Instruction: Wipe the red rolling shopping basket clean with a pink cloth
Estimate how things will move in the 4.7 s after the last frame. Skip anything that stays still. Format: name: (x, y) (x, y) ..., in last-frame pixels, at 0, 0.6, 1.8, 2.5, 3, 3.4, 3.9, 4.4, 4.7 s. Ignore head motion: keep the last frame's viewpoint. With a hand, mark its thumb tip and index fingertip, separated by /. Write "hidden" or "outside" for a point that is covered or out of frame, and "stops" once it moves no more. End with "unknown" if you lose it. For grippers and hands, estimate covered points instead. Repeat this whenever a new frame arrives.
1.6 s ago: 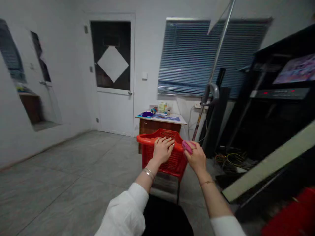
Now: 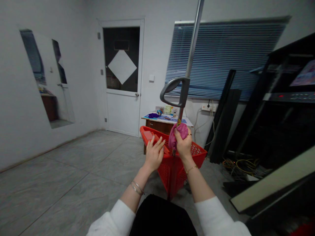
red rolling shopping basket: (174, 161) (183, 163) (192, 174) (193, 173) (192, 174) (194, 171) stops
pink cloth: (178, 134) (164, 129) (155, 132) (158, 130) (158, 141) (165, 116) (161, 132) (162, 123) (162, 123)
left hand: (162, 148)/(165, 141) (151, 145)/(148, 136) (150, 142)/(151, 135) (150, 142)/(150, 135) stops
right hand: (177, 130)/(182, 126) (162, 129)/(170, 122) (156, 137)/(154, 127) (157, 134)/(157, 124) (157, 146)/(156, 137) (165, 120)/(168, 109) (161, 130)/(167, 122) (158, 125)/(163, 116) (159, 125)/(163, 116)

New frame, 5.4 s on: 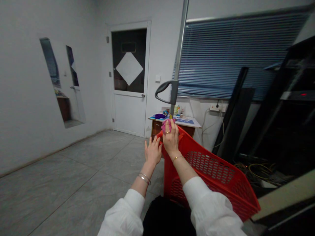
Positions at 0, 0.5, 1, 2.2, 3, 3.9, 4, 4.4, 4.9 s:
pink cloth: (167, 126) (169, 124) (170, 113) (170, 118) (171, 118) (174, 151) (175, 152) (183, 157) (186, 162)
right hand: (166, 131)/(167, 120) (168, 129)/(170, 117) (171, 117)/(174, 104) (170, 122)/(173, 111) (171, 122)/(173, 111) (173, 151)/(174, 145) (173, 152)/(174, 145) (181, 158)/(182, 151) (184, 164)/(184, 155)

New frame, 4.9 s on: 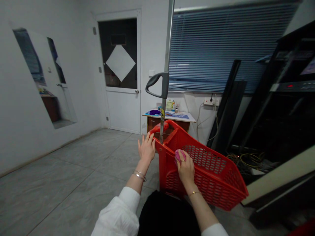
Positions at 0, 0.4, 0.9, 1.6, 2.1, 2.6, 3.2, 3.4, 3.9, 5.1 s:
red rolling shopping basket: (195, 167) (195, 166) (193, 166) (194, 164) (193, 163) (189, 164) stops
pink cloth: (180, 156) (167, 147) (190, 163) (178, 154) (181, 155) (200, 168) (182, 157) (196, 165) (178, 153) (199, 169)
left hand: (154, 141)/(153, 134) (155, 140)/(154, 133) (158, 144)/(154, 134) (170, 152)/(173, 146) (171, 154)/(173, 147) (169, 152)/(172, 146) stops
right hand: (177, 158)/(178, 150) (164, 149)/(166, 141) (189, 167)/(190, 158) (176, 157)/(177, 149) (180, 158)/(182, 152) (198, 172)/(199, 163) (181, 160)/(183, 153) (195, 169)/(196, 161) (175, 156)/(178, 149) (198, 171)/(200, 164)

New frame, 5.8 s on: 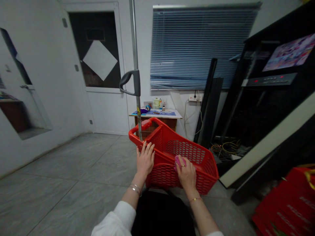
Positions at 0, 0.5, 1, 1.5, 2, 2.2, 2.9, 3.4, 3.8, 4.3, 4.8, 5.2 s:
pink cloth: (179, 161) (165, 153) (192, 165) (172, 158) (174, 158) (165, 153) (164, 152) (191, 164) (164, 152) (179, 159) (180, 160) (164, 152)
right hand: (178, 164)/(179, 156) (163, 156)/(166, 149) (190, 167)/(192, 160) (171, 161)/(173, 153) (173, 160)/(175, 153) (163, 156)/(165, 148) (163, 155)/(166, 148) (190, 166)/(193, 159) (162, 154)/(165, 147) (178, 161)/(180, 154) (179, 164)/(181, 155) (163, 156)/(166, 148)

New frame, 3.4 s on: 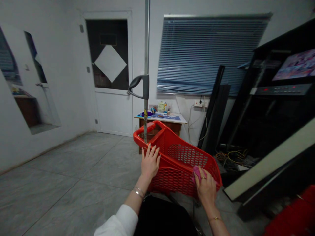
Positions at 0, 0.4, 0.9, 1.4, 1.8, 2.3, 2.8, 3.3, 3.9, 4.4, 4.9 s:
pink cloth: (197, 172) (169, 156) (184, 165) (186, 166) (170, 157) (194, 171) (179, 164) (169, 157) (186, 166) (185, 166) (166, 154)
right hand: (196, 174)/(199, 167) (167, 159)/(170, 152) (183, 168)/(186, 161) (185, 170)/(187, 162) (169, 161)/(172, 153) (194, 173)/(198, 166) (179, 167)/(181, 159) (168, 159)/(171, 152) (185, 167)/(188, 161) (185, 169)/(187, 161) (164, 156)/(167, 150)

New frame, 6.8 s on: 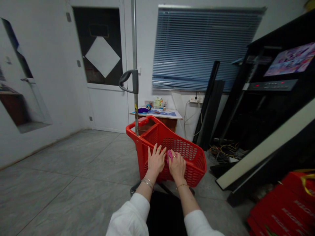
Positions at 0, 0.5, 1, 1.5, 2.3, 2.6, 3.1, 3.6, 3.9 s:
pink cloth: (170, 155) (178, 157) (186, 160) (173, 156) (175, 157) (189, 162) (179, 158) (170, 154) (185, 161)
right hand: (170, 156)/(172, 150) (177, 157)/(179, 153) (184, 161)/(187, 157) (172, 157)/(174, 152) (176, 157)/(176, 153) (187, 160)/(188, 157) (179, 158)/(180, 154) (169, 153)/(170, 149) (187, 160)/(187, 156)

